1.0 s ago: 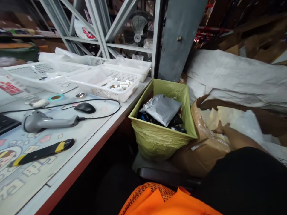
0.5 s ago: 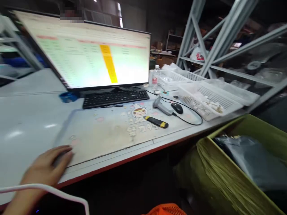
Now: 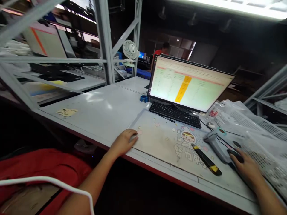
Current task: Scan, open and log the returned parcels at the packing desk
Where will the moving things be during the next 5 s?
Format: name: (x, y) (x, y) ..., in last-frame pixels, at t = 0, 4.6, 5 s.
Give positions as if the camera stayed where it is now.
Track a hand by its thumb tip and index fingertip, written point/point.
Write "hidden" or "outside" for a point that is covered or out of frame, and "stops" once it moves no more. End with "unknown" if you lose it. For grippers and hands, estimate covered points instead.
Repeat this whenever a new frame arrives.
black computer mouse: (236, 156) (241, 160) (239, 159)
right hand: (230, 152)/(232, 145) (233, 157)/(247, 154) (234, 158)/(244, 154)

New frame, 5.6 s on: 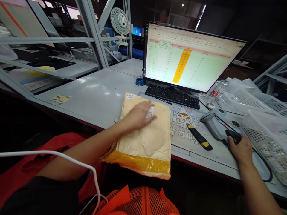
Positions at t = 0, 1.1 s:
yellow padded mailer: (143, 136) (151, 132)
grey barcode scanner: (212, 125) (190, 118)
left hand: (153, 118)/(152, 107) (179, 153)/(177, 134)
right hand: (228, 137)/(238, 133) (194, 125)/(192, 126)

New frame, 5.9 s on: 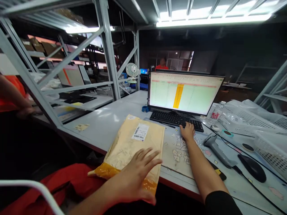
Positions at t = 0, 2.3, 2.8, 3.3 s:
yellow padded mailer: (135, 149) hidden (136, 143) (142, 110)

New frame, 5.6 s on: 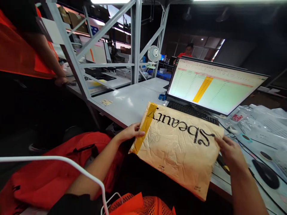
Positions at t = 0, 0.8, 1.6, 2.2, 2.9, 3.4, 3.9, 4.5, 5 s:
yellow padded mailer: (176, 146) (186, 176) (178, 177) (183, 184) (169, 169) (172, 169) (175, 177) (166, 189) (180, 174)
black and yellow utility knife: (223, 164) (223, 164) (223, 164) (207, 160) (238, 169) (222, 163) stops
left hand: (146, 134)/(147, 127) (171, 157)/(167, 145) (184, 142)/(180, 141) (179, 139)/(178, 138) (165, 135)/(162, 134) (167, 139)/(164, 133) (182, 155)/(185, 152) (181, 172)/(172, 174) (184, 161)/(181, 161)
right hand: (213, 137)/(209, 135) (228, 168)/(227, 166) (232, 166)/(232, 162) (218, 168)/(209, 152) (238, 174)/(238, 165) (190, 148)/(186, 148) (182, 147)/(185, 151) (181, 139)/(182, 143) (180, 146)/(179, 143)

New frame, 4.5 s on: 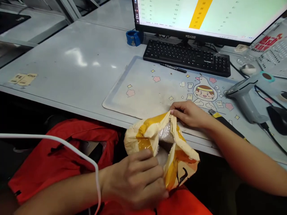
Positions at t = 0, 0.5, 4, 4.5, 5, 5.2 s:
yellow padded mailer: (162, 149) (174, 136) outside hidden hidden hidden
black computer mouse: (279, 119) (279, 119) (279, 119) (279, 119) (278, 115) (272, 113)
left hand: (169, 188)/(154, 189) (172, 168)/(168, 165) unknown
right hand: (170, 112)/(172, 117) (166, 135)/(166, 124) unknown

